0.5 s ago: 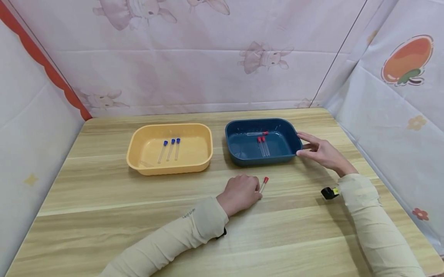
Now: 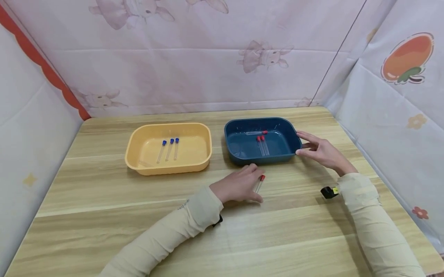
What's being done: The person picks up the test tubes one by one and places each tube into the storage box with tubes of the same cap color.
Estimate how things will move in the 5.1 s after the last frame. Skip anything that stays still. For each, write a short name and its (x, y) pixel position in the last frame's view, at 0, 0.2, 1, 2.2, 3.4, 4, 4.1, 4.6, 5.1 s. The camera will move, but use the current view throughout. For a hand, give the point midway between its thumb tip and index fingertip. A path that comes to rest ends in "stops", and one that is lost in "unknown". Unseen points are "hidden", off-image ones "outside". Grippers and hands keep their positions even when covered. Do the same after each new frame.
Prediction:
clear test tube with red cap: (259, 185) (260, 185) (260, 187) (267, 166) (257, 138) (255, 143) stops
left hand: (261, 186) (260, 187) (260, 190) (268, 168) (256, 139) (255, 145) stops

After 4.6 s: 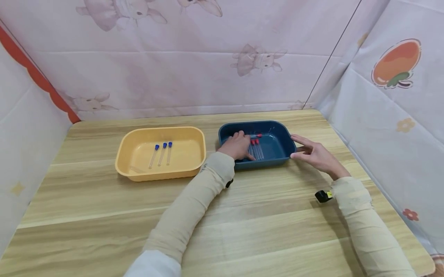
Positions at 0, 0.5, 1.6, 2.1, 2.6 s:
left hand: (249, 151) (248, 150) (249, 148) (250, 140) (242, 134)

